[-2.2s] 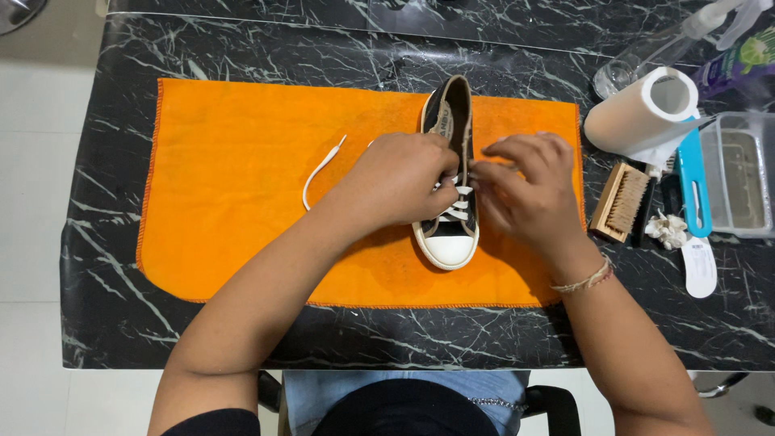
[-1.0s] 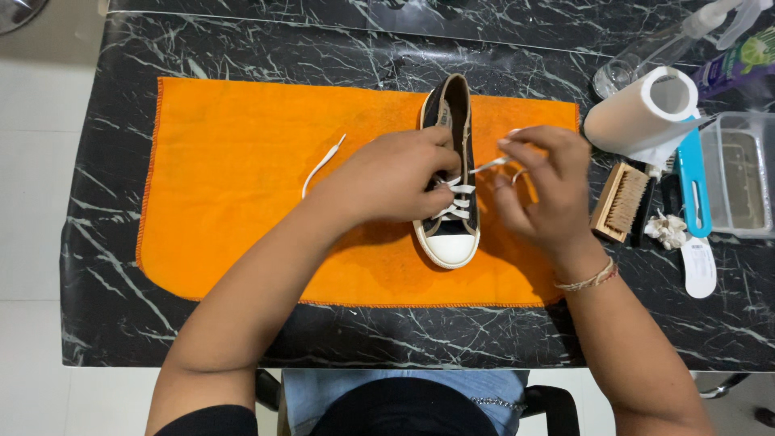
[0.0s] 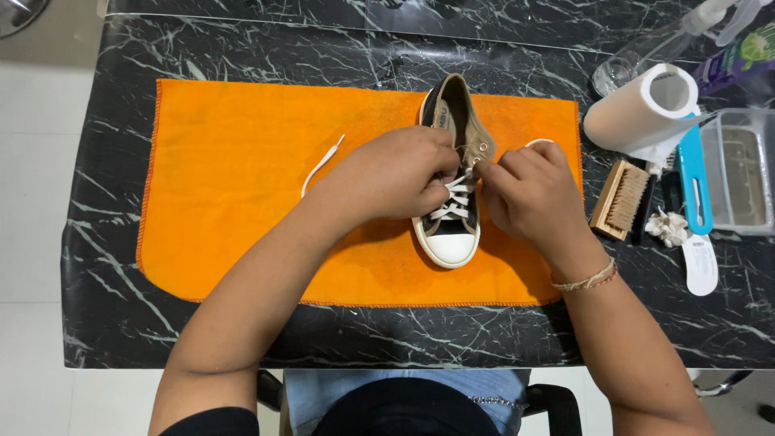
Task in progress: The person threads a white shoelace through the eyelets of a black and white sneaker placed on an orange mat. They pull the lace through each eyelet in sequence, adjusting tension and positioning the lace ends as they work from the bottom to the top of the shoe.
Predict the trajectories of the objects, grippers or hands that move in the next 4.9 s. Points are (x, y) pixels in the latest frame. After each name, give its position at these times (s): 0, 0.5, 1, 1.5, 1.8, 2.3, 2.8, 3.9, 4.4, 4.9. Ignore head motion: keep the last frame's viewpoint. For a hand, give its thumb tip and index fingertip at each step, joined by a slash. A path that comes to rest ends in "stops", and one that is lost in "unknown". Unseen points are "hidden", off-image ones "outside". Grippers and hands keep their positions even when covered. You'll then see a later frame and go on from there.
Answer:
white shoelace: (457, 197) (452, 189) (452, 189) (450, 189) (506, 211) (454, 188) (447, 190) stops
left hand: (438, 181)/(439, 182) (410, 175)/(423, 132) (411, 188)/(404, 177) (425, 163)/(431, 150) (500, 248)/(507, 213) (406, 149)/(405, 153) (446, 184)/(437, 175) (430, 154)/(426, 147) (429, 155)/(429, 148) (422, 166)/(429, 161)
right hand: (495, 176)/(479, 172) (514, 184)/(509, 166) (599, 185)/(595, 158) (533, 200)/(529, 192) (509, 193)/(518, 215) (544, 174)/(549, 207) (497, 204)/(494, 174) (466, 175)/(465, 172) (459, 178)/(459, 172) (458, 171)/(456, 164)

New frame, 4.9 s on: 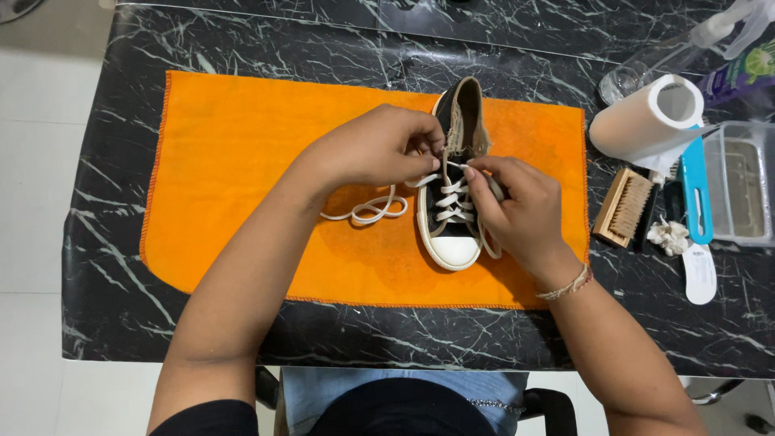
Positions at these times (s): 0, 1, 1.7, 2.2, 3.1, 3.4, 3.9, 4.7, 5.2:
white shoelace: (452, 190) (448, 188) (451, 187) (449, 188) (447, 189) (449, 190) (450, 188) (462, 202) (468, 197)
black and white sneaker: (453, 174) (456, 174) (462, 174) (460, 174) (463, 175) (459, 175) (463, 175) (469, 170) (469, 170)
left hand: (432, 166)/(438, 161) (372, 139)/(373, 146) (353, 121)/(324, 119) (406, 155)/(381, 157) (396, 149)/(375, 152) (399, 131)/(390, 122) (416, 176)/(397, 170) (476, 212)/(458, 211) (491, 211)/(461, 206)
right hand: (467, 172)/(465, 166) (466, 172)/(468, 174) (465, 177)/(471, 176) (464, 178)/(471, 179) (459, 180)/(468, 159) (466, 178)/(474, 156) (471, 176)/(481, 151) (479, 209)/(476, 191) (480, 210)/(489, 171)

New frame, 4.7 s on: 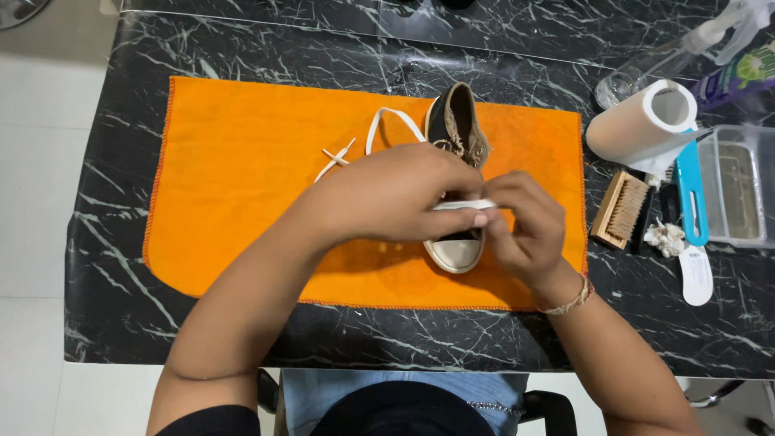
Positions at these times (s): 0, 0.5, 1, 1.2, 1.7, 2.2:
white shoelace: (460, 205) (466, 200) (477, 196) (475, 188) (466, 195) (490, 170)
left hand: (475, 215)/(457, 213) (489, 214)/(460, 209) (476, 196)/(466, 210) (461, 184)/(453, 200) (498, 211)/(479, 213) (508, 201)/(503, 195)
right hand: (477, 212)/(475, 194) (479, 212)/(486, 174) (486, 205)/(530, 146) (505, 190)/(503, 188) (488, 224)/(528, 170) (494, 199)/(502, 191)

